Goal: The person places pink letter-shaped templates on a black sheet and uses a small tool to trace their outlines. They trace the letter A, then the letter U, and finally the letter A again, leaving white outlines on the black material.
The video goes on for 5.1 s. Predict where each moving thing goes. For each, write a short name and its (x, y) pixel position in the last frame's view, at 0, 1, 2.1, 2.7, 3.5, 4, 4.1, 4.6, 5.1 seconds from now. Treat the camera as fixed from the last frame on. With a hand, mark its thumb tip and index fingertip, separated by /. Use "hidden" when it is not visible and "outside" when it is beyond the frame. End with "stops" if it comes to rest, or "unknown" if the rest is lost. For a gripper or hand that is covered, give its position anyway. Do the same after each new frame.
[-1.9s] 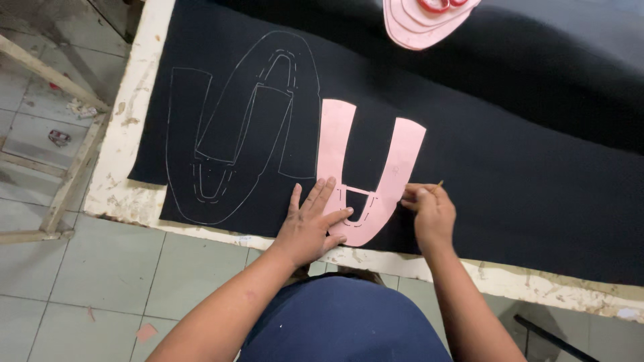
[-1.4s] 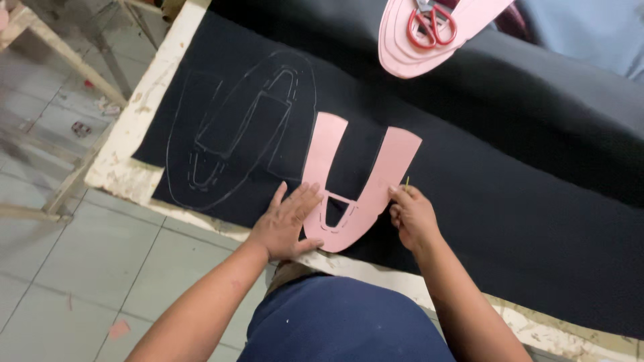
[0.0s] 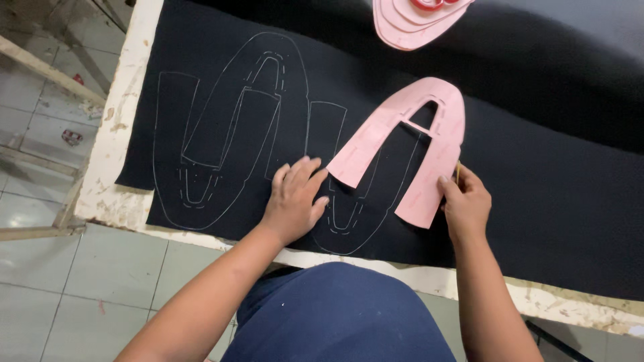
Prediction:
pink U-shaped template: (418, 128) (408, 113) (411, 114) (410, 114) (409, 113) (408, 116) (409, 114) stops
thin yellow tracing pen: (458, 173) (454, 152) stops
left hand: (325, 203)/(323, 172) (329, 183)/(334, 168) (337, 182)/(339, 172) (336, 179)/(337, 170) (337, 177)/(337, 170) (327, 175)/(333, 167) (328, 177)/(335, 170) (340, 177)/(338, 171) (341, 176)/(339, 169)
right hand: (444, 179)/(450, 165) (444, 157)/(450, 144) stops

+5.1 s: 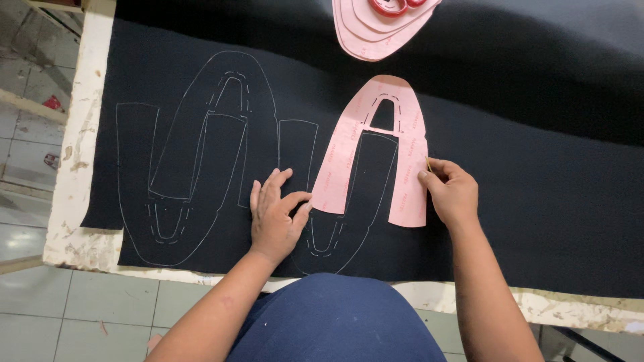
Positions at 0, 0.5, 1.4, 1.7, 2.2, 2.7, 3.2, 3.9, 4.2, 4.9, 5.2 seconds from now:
thin yellow tracing pen: (429, 165) (429, 164) (430, 165) (429, 164) (429, 163) (428, 163) (428, 163) (428, 163) (428, 163) (436, 200) (431, 242)
right hand: (423, 173)/(428, 162) (423, 172)/(428, 162) (422, 172)/(429, 163) (423, 171)/(428, 162) (424, 169)/(428, 162) (422, 170)/(426, 161) (423, 169)/(427, 160) (423, 170)/(427, 162) (423, 169)/(427, 160) (429, 198)/(433, 189) (413, 227)/(432, 207)

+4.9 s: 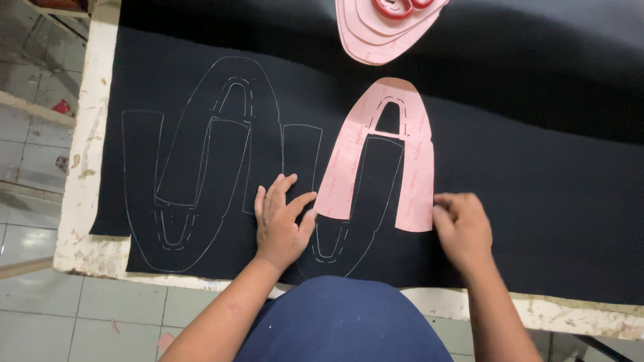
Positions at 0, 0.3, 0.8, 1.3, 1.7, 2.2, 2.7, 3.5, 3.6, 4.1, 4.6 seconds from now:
thin yellow tracing pen: (443, 208) (437, 251) (438, 248) (440, 242) (437, 240) (439, 238) (438, 237) (439, 246) (440, 247) (441, 238) hidden
left hand: (314, 213)/(313, 198) (318, 216)/(315, 196) (320, 213)/(318, 195) (322, 211)/(321, 190) (343, 217)/(337, 187) (346, 212)/(336, 183) (343, 209)/(336, 183) (331, 210)/(336, 189) stops
right hand: (435, 207)/(439, 197) (419, 236)/(438, 216) (421, 232)/(437, 216) (418, 232)/(440, 213) (417, 229)/(440, 209) (415, 224)/(440, 207) (417, 224)/(440, 206) (424, 231)/(440, 214) (424, 232)/(440, 215) (426, 231)/(440, 219) (433, 215)/(436, 221)

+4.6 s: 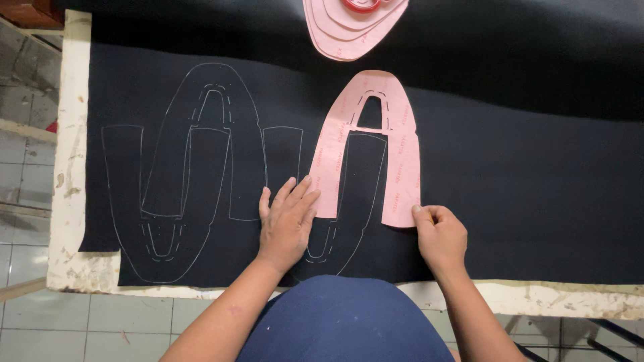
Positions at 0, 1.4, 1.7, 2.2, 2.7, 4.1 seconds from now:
left hand: (313, 210)/(319, 193) (285, 209)/(294, 195) (291, 211)/(296, 199) (291, 210)/(296, 199) (329, 195)/(332, 169) (375, 203)/(366, 160)
right hand: (417, 208)/(421, 214) (410, 230)/(419, 206) (409, 230)/(417, 206) (408, 230)/(417, 207) (394, 182)/(393, 168) (296, 198)/(298, 194)

